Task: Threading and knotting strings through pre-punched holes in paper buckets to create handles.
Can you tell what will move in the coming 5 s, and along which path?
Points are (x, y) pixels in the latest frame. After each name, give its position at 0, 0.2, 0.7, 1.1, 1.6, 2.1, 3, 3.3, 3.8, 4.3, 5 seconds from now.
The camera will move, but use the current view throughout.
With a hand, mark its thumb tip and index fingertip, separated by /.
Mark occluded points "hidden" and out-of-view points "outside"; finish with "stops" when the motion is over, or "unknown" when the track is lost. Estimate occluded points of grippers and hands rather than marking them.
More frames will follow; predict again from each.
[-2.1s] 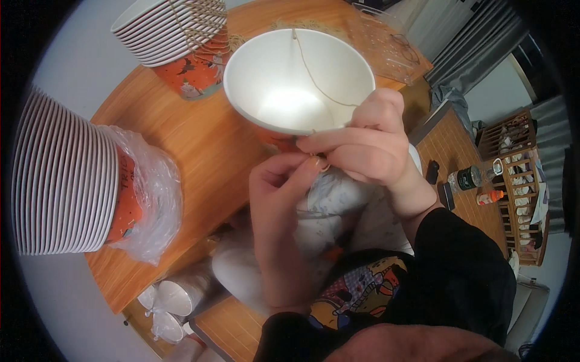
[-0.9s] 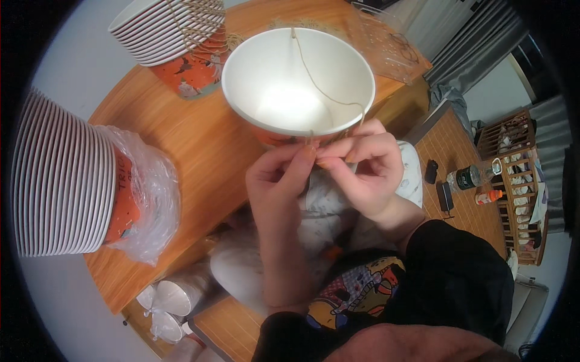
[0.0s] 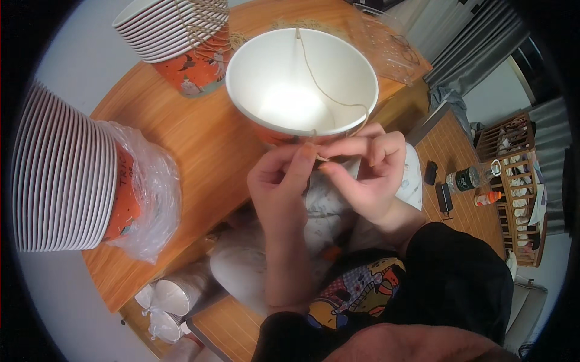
left hand: (299, 147)/(305, 146) (303, 147)/(307, 148) (302, 148)/(303, 146) (304, 154)/(309, 151) (326, 171)/(318, 165) (312, 162)/(312, 150) (317, 158)/(313, 149) (310, 153)/(306, 147) (309, 154)/(303, 153) (291, 153)/(275, 161) (270, 159)/(256, 144)
right hand: (324, 162)/(370, 156) (328, 158)/(372, 158) (328, 160)/(373, 162) (330, 168)/(375, 168) (328, 168)/(370, 170) (329, 177)/(371, 177) (328, 170)/(331, 157) (324, 173)/(326, 164) (324, 186)/(327, 178) (326, 175)/(328, 167) (371, 118)/(379, 110)

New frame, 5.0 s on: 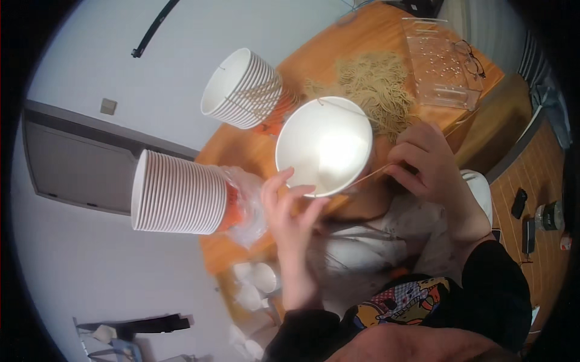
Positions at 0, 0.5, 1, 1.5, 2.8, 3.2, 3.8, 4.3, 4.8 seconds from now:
orange paper bucket: (326, 148) (324, 149) (251, 81) (206, 27) (219, 71) (222, 70) (222, 75) (222, 78) (223, 82)
tan twine string: (391, 156) (371, 140) (334, 90) (269, 26) (245, 88) stops
left hand: (320, 197)/(307, 189) (301, 201)/(297, 192) (202, 142)/(191, 129) (196, 47)/(195, 38) (210, 98)/(206, 97) (216, 96)/(208, 98) (211, 102)/(212, 98) (228, 109)/(207, 96) (233, 108)/(214, 96)
right hand: (389, 170)/(399, 160) (374, 153)/(384, 145) (372, 148)/(380, 143) (371, 147)/(378, 144) (372, 147)/(381, 143) stops

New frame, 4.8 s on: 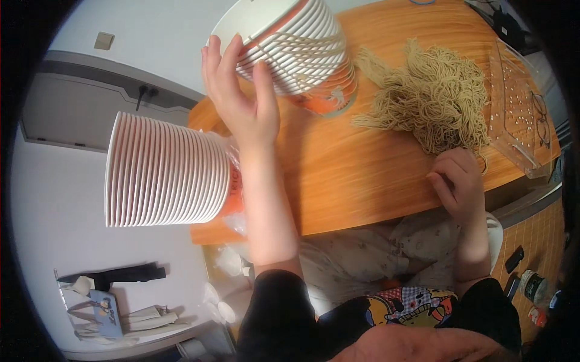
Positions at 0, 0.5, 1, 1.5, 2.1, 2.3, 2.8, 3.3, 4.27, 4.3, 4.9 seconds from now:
orange paper bucket: (111, 168) (111, 168) (111, 168) (111, 168) (118, 154) (118, 155) (111, 157) (114, 184) (433, 177) (437, 175) (436, 206)
left hand: (265, 63)/(238, 40) (255, 63)/(238, 42) (255, 61)/(240, 45) (255, 72)/(228, 48) (115, 199)/(119, 187) (119, 194)/(125, 190) (100, 185)/(99, 183) (93, 257)/(63, 263) (416, 263)/(323, 197) (412, 272)/(320, 193) (365, 294)/(366, 175)
right hand: (432, 175)/(441, 172) (431, 175)/(440, 172) (431, 174)/(440, 171) (429, 171)/(439, 171) (429, 170)/(439, 172) (428, 168)/(438, 170) (436, 173)/(445, 174) (432, 241)/(456, 204) (410, 247)/(506, 213) (413, 247)/(507, 202) (452, 217)/(423, 172)

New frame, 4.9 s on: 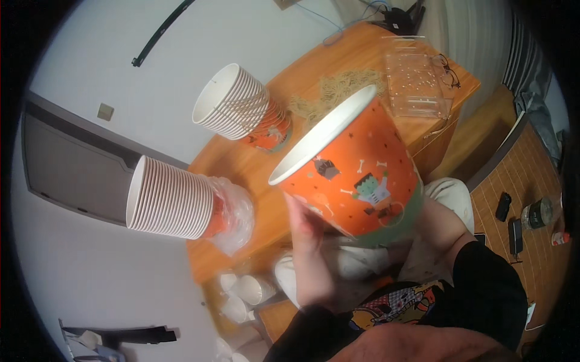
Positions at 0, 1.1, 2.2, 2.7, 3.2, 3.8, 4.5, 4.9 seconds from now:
orange paper bucket: (353, 170) (303, 168) (305, 160) stops
tan twine string: hidden (387, 122) (424, 102) (483, 153) (374, 188) (355, 209) (345, 224) (347, 227)
left hand: (300, 227)/(295, 168) (305, 208)/(245, 180) (319, 208)/(247, 179) (353, 259)/(330, 248) (373, 221)/(378, 196) (347, 202)/(349, 202) (304, 207)/(318, 225) (303, 208)/(317, 227)
right hand: (368, 171)/(345, 158) (392, 124)/(393, 119) (445, 102)/(460, 97) (548, 172)/(554, 176) (382, 191)/(383, 176) (368, 216)/(364, 207) (365, 228)/(367, 220) (365, 235)/(368, 230)

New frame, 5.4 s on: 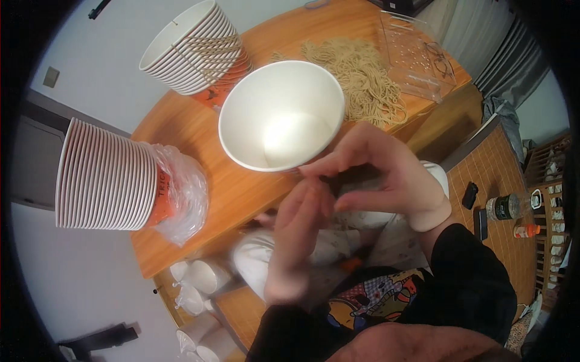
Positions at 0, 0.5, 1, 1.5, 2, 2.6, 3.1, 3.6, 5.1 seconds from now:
orange paper bucket: (282, 118) (282, 118) (282, 118) (282, 118) (282, 118) (274, 112) (270, 111) (270, 116) (270, 116)
tan twine string: (319, 186) (335, 198) (339, 184) (319, 165) (319, 150) (311, 148) (304, 148) (298, 163) (290, 169)
left hand: (308, 187)/(323, 197) (328, 195)/(338, 189) (340, 192)/(333, 198) (325, 172)/(319, 182) (328, 161)/(320, 165) (314, 154)/(309, 156) (309, 154)/(301, 153) (297, 179)/(305, 169) (290, 186)/(284, 178)
right hand: (339, 202)/(348, 168) (341, 196)/(361, 160) (342, 190)/(360, 143) (346, 176)/(360, 140) (348, 145)/(327, 124) (329, 150)/(294, 128) (315, 152)/(281, 134) (329, 190)/(320, 196) (317, 181)/(317, 171)

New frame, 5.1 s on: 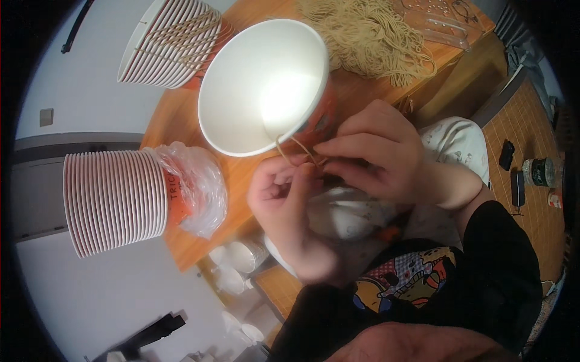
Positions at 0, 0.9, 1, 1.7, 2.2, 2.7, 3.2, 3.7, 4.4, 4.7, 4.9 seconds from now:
tan twine string: (303, 148) (301, 142) (297, 140) (277, 149) (280, 155) (286, 162) (288, 161) (294, 163) (301, 165) (317, 158) (324, 158)
left hand: (307, 167)/(298, 159) (311, 163)/(302, 148) (305, 163)/(293, 150) (283, 164)/(268, 162) (283, 164)/(271, 159) (293, 173)/(274, 165) (293, 175)/(277, 170) (295, 175)/(283, 172) (296, 176)/(285, 177) (293, 163)/(290, 161) (300, 159)/(297, 150)
right hand: (337, 159)/(335, 149) (321, 165)/(315, 156) (314, 164)/(303, 155) (296, 155)/(277, 152) (294, 159)/(278, 153) (296, 156)/(310, 160) (304, 156)/(330, 170) (307, 158)/(334, 178) (313, 163)/(354, 176) (333, 153)/(360, 148) (335, 140)/(354, 141)

